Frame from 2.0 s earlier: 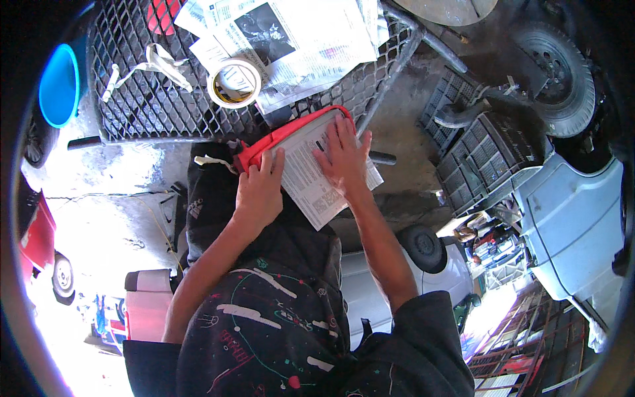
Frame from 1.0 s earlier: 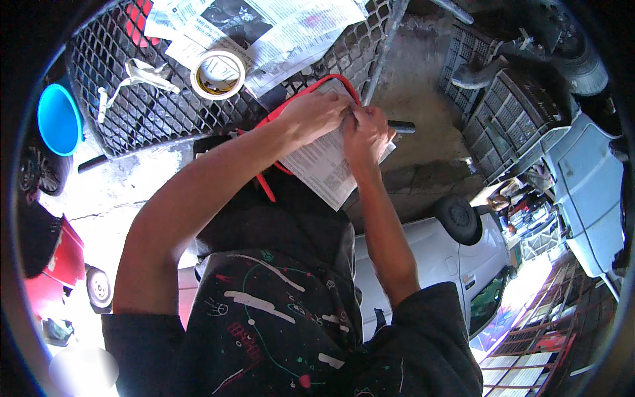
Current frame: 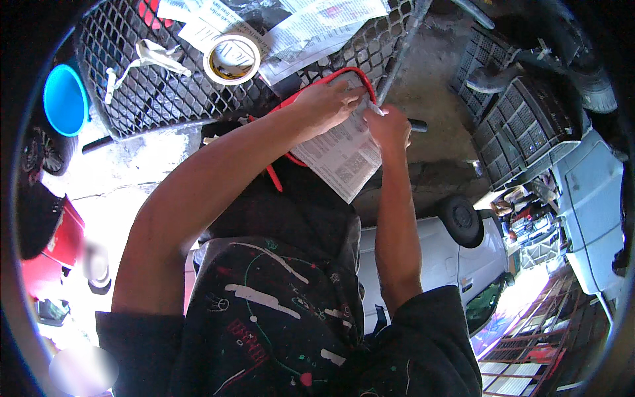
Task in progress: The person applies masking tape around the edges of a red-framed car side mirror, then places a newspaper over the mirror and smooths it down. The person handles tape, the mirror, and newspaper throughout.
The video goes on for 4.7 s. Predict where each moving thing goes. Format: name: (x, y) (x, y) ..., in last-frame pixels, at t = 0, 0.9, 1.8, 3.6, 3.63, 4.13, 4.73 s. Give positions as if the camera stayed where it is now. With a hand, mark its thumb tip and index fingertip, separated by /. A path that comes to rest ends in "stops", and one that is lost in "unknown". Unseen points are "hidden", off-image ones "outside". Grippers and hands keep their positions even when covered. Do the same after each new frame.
printed newspaper sheet: (339, 151) (346, 152) (346, 150) (339, 157) (339, 156) (331, 141) (332, 140)
red-framed car side mirror: (310, 103) (306, 106) (302, 109) (302, 117) (302, 116) (299, 112) (298, 112)
left hand: (333, 111)/(348, 100) (338, 114)/(346, 107) (330, 119)/(337, 108) (341, 144)/(346, 113) (341, 145)/(345, 118) (313, 177)/(307, 173) (308, 163)/(311, 169)
right hand: (365, 114)/(377, 110) (370, 100)/(381, 97) (368, 103)/(382, 100) (351, 144)/(388, 103) (350, 144)/(388, 102) (349, 139)/(383, 96) (351, 140)/(384, 95)

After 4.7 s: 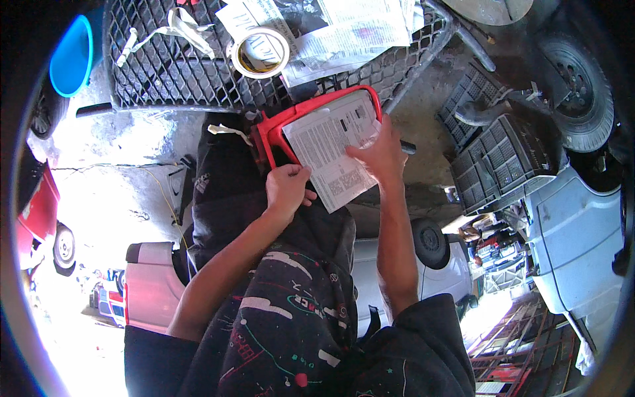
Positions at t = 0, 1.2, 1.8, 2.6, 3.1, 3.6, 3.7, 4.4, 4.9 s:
printed newspaper sheet: (332, 149) (400, 156) (443, 250) (431, 336) (499, 381) outside outside outside outside
red-framed car side mirror: (308, 117) (332, 343) stops
left hand: (308, 167)/(308, 174) (286, 176)/(282, 181) (217, 237)/(218, 238) (130, 351)/(145, 305) unknown
right hand: (349, 152)/(386, 115) (467, 182)/(517, 144) (533, 242)/(549, 236) (533, 285)/(558, 278) (538, 294)/(570, 283) (496, 269)/(533, 263) (500, 269)/(532, 275) (465, 378)/outside (436, 390)/outside

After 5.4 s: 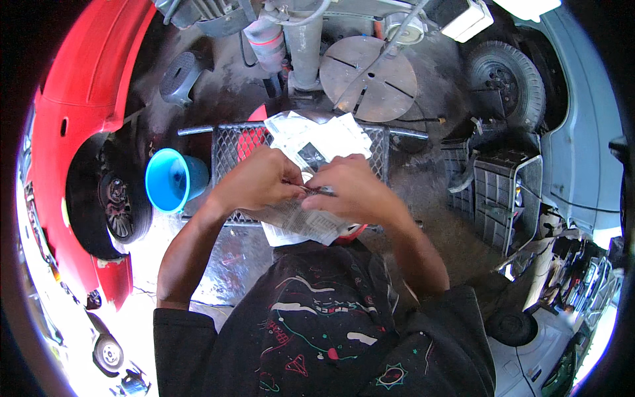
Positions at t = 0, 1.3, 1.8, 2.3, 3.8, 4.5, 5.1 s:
printed newspaper sheet: (302, 220) (302, 188) (314, 202) (309, 204) (308, 223) (309, 221) (310, 206)
left hand: (298, 197)/(293, 186) (289, 168)/(289, 163) (291, 182)/(290, 172) (296, 174)/(292, 167) (296, 183)/(294, 179) (301, 187)/(301, 184) (301, 187)/(297, 187)
right hand: (315, 202)/(320, 190) (330, 176)/(324, 170) (325, 173)/(326, 167) (318, 175)/(318, 169) (317, 174)/(312, 168) (311, 177)/(316, 164) (302, 174)/(304, 171)

